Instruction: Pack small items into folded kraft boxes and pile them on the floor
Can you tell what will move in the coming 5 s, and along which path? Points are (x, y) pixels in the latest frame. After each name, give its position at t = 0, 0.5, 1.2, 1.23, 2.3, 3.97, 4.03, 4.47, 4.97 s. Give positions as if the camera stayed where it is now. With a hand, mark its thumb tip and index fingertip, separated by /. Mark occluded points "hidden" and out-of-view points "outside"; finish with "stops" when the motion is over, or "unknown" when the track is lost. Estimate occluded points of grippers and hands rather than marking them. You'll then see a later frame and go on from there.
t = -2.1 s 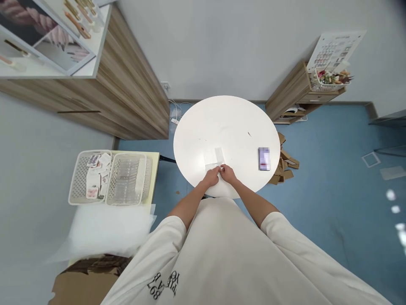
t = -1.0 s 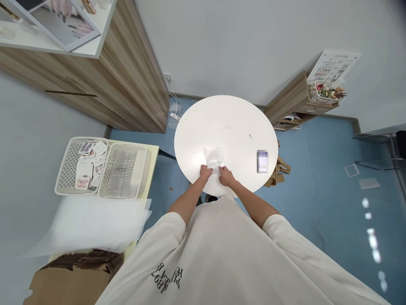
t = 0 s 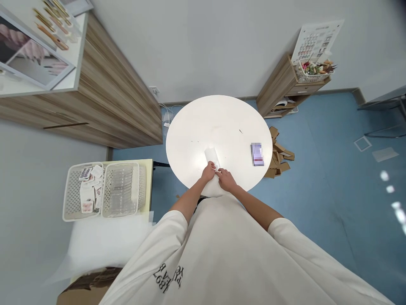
small item in white foam wrap: (213, 158) (213, 158) (214, 169) (214, 168) (212, 167) (168, 181) (162, 181) (138, 192) (147, 189)
left hand: (213, 172)/(215, 166) (213, 176)/(218, 167) (216, 184)/(216, 176) (216, 184)/(216, 176) (210, 178)/(208, 167) (159, 191)/(152, 192) (155, 192)/(149, 193) (125, 206)/(118, 208) (134, 204)/(129, 203)
right hand: (222, 180)/(215, 173) (222, 181)/(216, 172) (220, 184)/(217, 183) (220, 184)/(217, 183) (215, 164)/(213, 163) (166, 188)/(170, 183) (159, 190)/(163, 185) (129, 202)/(133, 196) (141, 199)/(146, 193)

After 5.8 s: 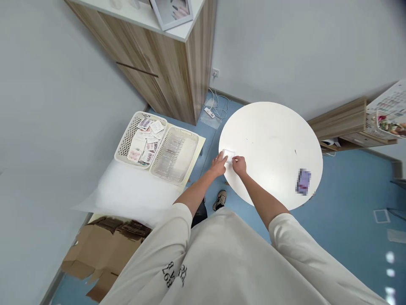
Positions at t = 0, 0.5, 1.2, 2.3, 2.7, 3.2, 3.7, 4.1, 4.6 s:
kraft cardboard folding box: (98, 256) (98, 256) (98, 256) (101, 260) (84, 273) (71, 268) (142, 207) (239, 177) (273, 174)
left hand: (225, 167)/(228, 156) (220, 177)/(220, 167) (151, 243)/(148, 234) (124, 284)/(125, 275) (102, 303)/(105, 291) outside/(73, 299) (150, 254)/(147, 233) (240, 203)/(238, 189) (262, 192)/(264, 184)
right hand: (234, 160)/(233, 158) (232, 166)/(229, 164) (163, 222)/(158, 221) (136, 260)/(134, 256) (116, 277)/(111, 278) (87, 289)/(74, 291) (171, 233)/(156, 226) (259, 197)/(248, 188) (284, 193)/(276, 185)

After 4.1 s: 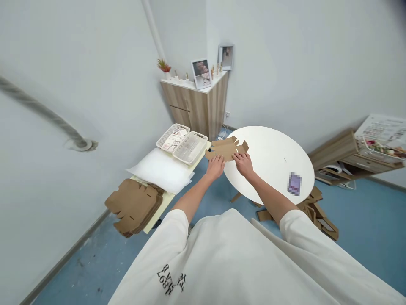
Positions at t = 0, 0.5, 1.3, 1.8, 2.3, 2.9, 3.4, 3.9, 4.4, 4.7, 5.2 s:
kraft cardboard folding box: (225, 150) (256, 161) stops
left hand: (224, 163)/(224, 157) (246, 173)/(250, 169) (242, 171)/(245, 171) (247, 169)/(250, 168) (247, 169)/(252, 165) (248, 169)/(250, 167) (244, 166)/(248, 161) (239, 163)/(241, 157) (240, 163)/(242, 159) (243, 165)/(248, 157) (244, 168)/(246, 165)
right hand: (237, 161)/(230, 156) (264, 175)/(259, 171) (256, 176)/(254, 177) (256, 173)/(255, 175) (265, 162)/(263, 162) (262, 164)/(262, 163) (253, 172)/(257, 163) stops

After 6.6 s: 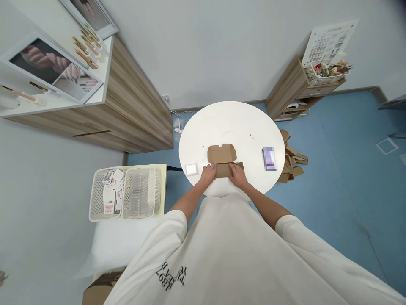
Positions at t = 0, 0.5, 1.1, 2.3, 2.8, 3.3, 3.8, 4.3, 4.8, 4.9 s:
small item in white foam wrap: (191, 169) (191, 169) (191, 169) (191, 169) (191, 169) (195, 166) (223, 169) stops
left hand: (214, 177)/(218, 164) (216, 178)/(219, 165) (215, 178)/(218, 166) (215, 178)/(218, 165) (190, 169)/(185, 166) (196, 166)/(194, 167) (221, 172)/(219, 167) (223, 180)/(227, 176) (212, 160)/(210, 156) (213, 160)/(213, 156)
right hand: (231, 175)/(231, 163) (239, 175)/(239, 163) (232, 174)/(232, 165) (232, 176)/(228, 163) (232, 176)/(228, 162) (232, 176)/(227, 162) (232, 176)/(228, 161) (232, 176)/(228, 163) (235, 160)/(236, 156) (234, 160)/(233, 156)

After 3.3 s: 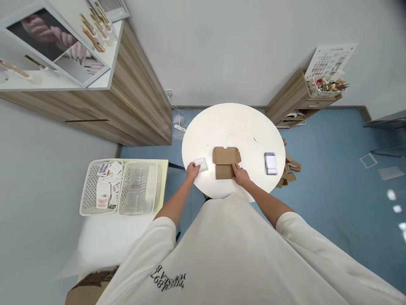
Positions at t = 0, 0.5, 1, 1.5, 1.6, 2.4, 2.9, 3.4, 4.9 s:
small item in white foam wrap: (200, 164) (229, 170) (230, 170) (233, 169) (233, 169) (233, 169) hidden hidden hidden
left hand: (200, 165)/(198, 166) (224, 173)/(223, 168) (226, 181)/(230, 177) (217, 160)/(214, 156) (218, 161)/(218, 157) (211, 149)/(219, 154) (215, 173)/(217, 167) (218, 175)/(216, 162) (216, 163)/(218, 158)
right hand: (235, 177)/(232, 163) (235, 177)/(232, 162) (235, 178)/(233, 164) (240, 162)/(240, 158) (239, 162)/(238, 158) (250, 152)/(240, 153) (234, 173)/(233, 168) (236, 174)/(235, 165) (239, 165)/(236, 159)

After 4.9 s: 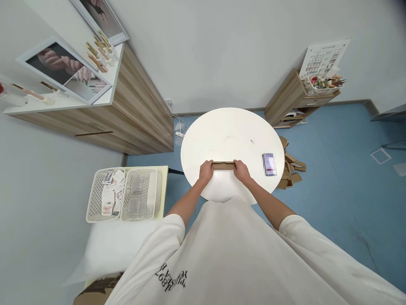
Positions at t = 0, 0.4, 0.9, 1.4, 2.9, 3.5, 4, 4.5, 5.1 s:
kraft cardboard folding box: (223, 165) (223, 165) (223, 165) (221, 171) (198, 160) (241, 153) (303, 162) (317, 174) hidden
left hand: (213, 167)/(214, 162) (213, 177)/(213, 162) (212, 169)/(212, 161) (210, 186)/(213, 176) (195, 177)/(195, 165) (236, 171)/(238, 159) (294, 180)/(300, 169) (306, 178)/(313, 168) (277, 179)/(281, 168)
right hand: (235, 168)/(233, 161) (231, 175)/(233, 162) (233, 166)/(234, 161) (231, 180)/(229, 174) (206, 172)/(204, 162) (248, 168)/(246, 158) (309, 176)/(312, 167) (316, 182)/(314, 177) (293, 175)/(289, 169)

